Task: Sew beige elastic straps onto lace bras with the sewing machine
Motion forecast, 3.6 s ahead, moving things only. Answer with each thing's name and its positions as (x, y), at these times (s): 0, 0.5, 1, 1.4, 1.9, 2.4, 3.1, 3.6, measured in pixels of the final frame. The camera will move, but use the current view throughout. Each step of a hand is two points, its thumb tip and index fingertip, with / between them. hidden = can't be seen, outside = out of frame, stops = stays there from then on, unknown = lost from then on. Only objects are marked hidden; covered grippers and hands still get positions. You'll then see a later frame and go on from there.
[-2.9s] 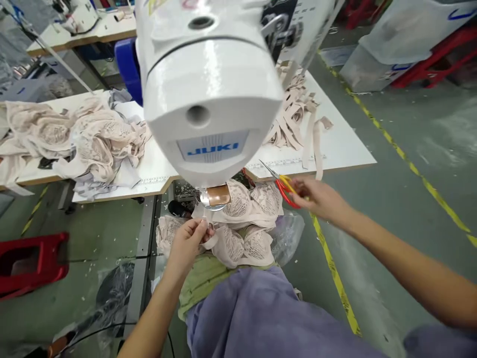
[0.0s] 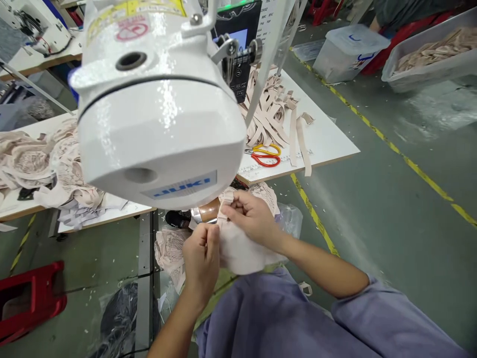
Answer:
beige lace bra: (235, 247) (231, 222) (231, 220) (234, 219) (235, 219) (242, 217) (230, 239) (231, 264)
beige elastic strap: (224, 207) hidden hidden hidden (205, 204) (208, 203) (231, 203) (258, 265)
left hand: (215, 226)/(215, 239) (206, 221)/(208, 210) (206, 220)/(207, 210) (204, 221)/(204, 210) (202, 224)/(203, 215) (214, 222)/(215, 214) (199, 234)/(198, 224) (224, 254)/(225, 256)
right hand: (223, 207)/(225, 209) (210, 183)/(214, 183) (212, 182)/(217, 183) (208, 182)/(209, 182) (209, 182)/(211, 183) (215, 180)/(218, 182) (231, 204)/(228, 210) (246, 287)/(237, 286)

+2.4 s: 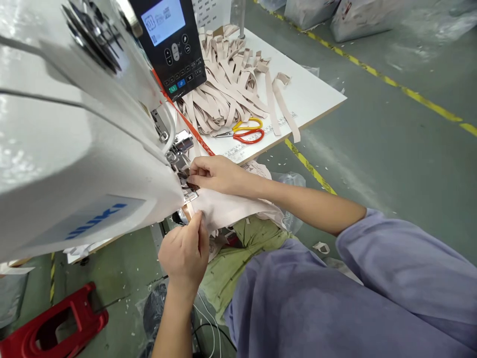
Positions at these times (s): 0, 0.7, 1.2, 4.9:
beige lace bra: (227, 210) (219, 237) (226, 261) hidden
beige elastic strap: (189, 206) (212, 200) (252, 255) hidden
left hand: (200, 224)/(199, 214) (186, 241)/(184, 229) (218, 253)/(220, 253) unknown
right hand: (190, 180)/(195, 180) (210, 201)/(212, 207) (244, 280)/(233, 283) (303, 114)/(318, 102)

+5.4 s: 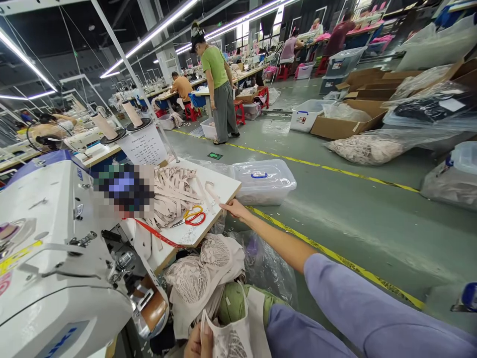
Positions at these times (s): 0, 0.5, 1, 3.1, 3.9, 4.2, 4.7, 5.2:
beige lace bra: hidden hidden outside (203, 356) (198, 349) (198, 351) (197, 344) (210, 347)
beige elastic strap: (217, 199) (224, 260) (207, 320) hidden (166, 320) (167, 314) (162, 308) (152, 270)
right hand: (221, 205)/(221, 205) (217, 266)/(214, 258) (190, 339)/(188, 347) (140, 293)/(139, 293) (141, 291)/(143, 288) (142, 290)/(143, 287) (144, 288)/(145, 287) (148, 274)/(155, 276)

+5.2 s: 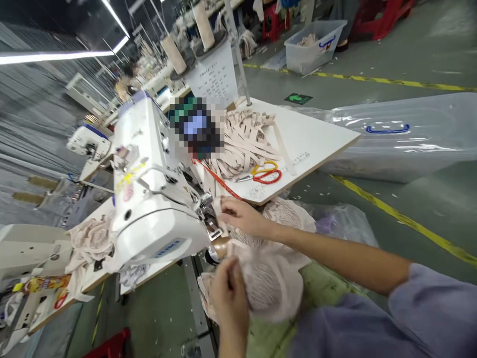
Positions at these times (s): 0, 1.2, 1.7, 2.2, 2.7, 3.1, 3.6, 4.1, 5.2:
beige elastic strap: (218, 209) (283, 155) stops
black thread snips on red ribbon: hidden hidden hidden hidden hidden hidden (313, 193) (334, 206) (261, 241)
left hand: (234, 266)/(237, 260) (224, 345)/(234, 331) (169, 187)/(163, 187) unknown
right hand: (220, 213)/(226, 216) (221, 229)/(218, 233) (224, 175)/(219, 165) (214, 300)/(210, 282) (217, 217)/(224, 226) (247, 212)/(252, 217) (309, 177)/(303, 179) (319, 206)/(315, 203) (255, 244)/(256, 255)

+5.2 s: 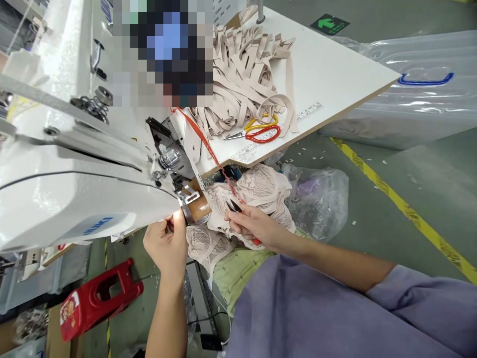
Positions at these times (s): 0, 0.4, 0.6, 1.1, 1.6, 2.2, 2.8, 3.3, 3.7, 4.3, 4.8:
black thread snips on red ribbon: (235, 208) (233, 208) (220, 205) (198, 206) (251, 187) hidden hidden hidden hidden hidden hidden
left hand: (178, 214)/(180, 228) (178, 212)/(180, 230) (179, 211)/(181, 224) (186, 216)/(183, 214) (195, 217)/(198, 219) (189, 211)/(196, 229) (186, 207)/(190, 227) (186, 205)/(192, 224) (187, 203)/(189, 220) (197, 242)/(196, 230) (257, 246)/(258, 243)
right hand: (228, 212)/(228, 221) (225, 215)/(229, 222) (207, 212)/(206, 209) (196, 212)/(196, 213) (249, 187)/(250, 199) (248, 180)/(249, 189) (281, 181)/(283, 175) (266, 184)/(265, 180) (198, 201)/(185, 199) (215, 182)/(215, 184) (285, 188)/(280, 182)

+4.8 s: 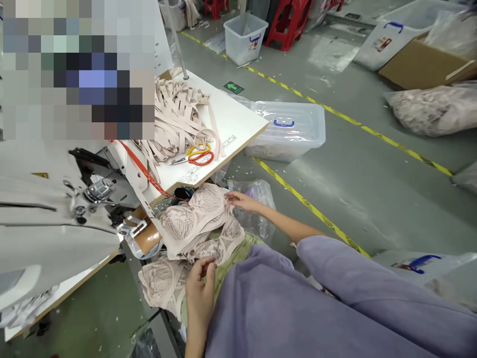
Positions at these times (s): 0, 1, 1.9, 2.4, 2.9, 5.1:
beige lace bra: (198, 264) (210, 288) hidden hidden (197, 299) (157, 278)
beige elastic strap: (213, 138) (174, 117) (123, 119) (205, 245) (180, 243) hidden
left hand: (213, 264)/(214, 261) (191, 268)/(198, 281) unknown
right hand: (228, 204)/(224, 199) (164, 113)/(162, 122) (115, 123)/(118, 129) (213, 251)/(209, 243) (206, 201)/(195, 226) unknown

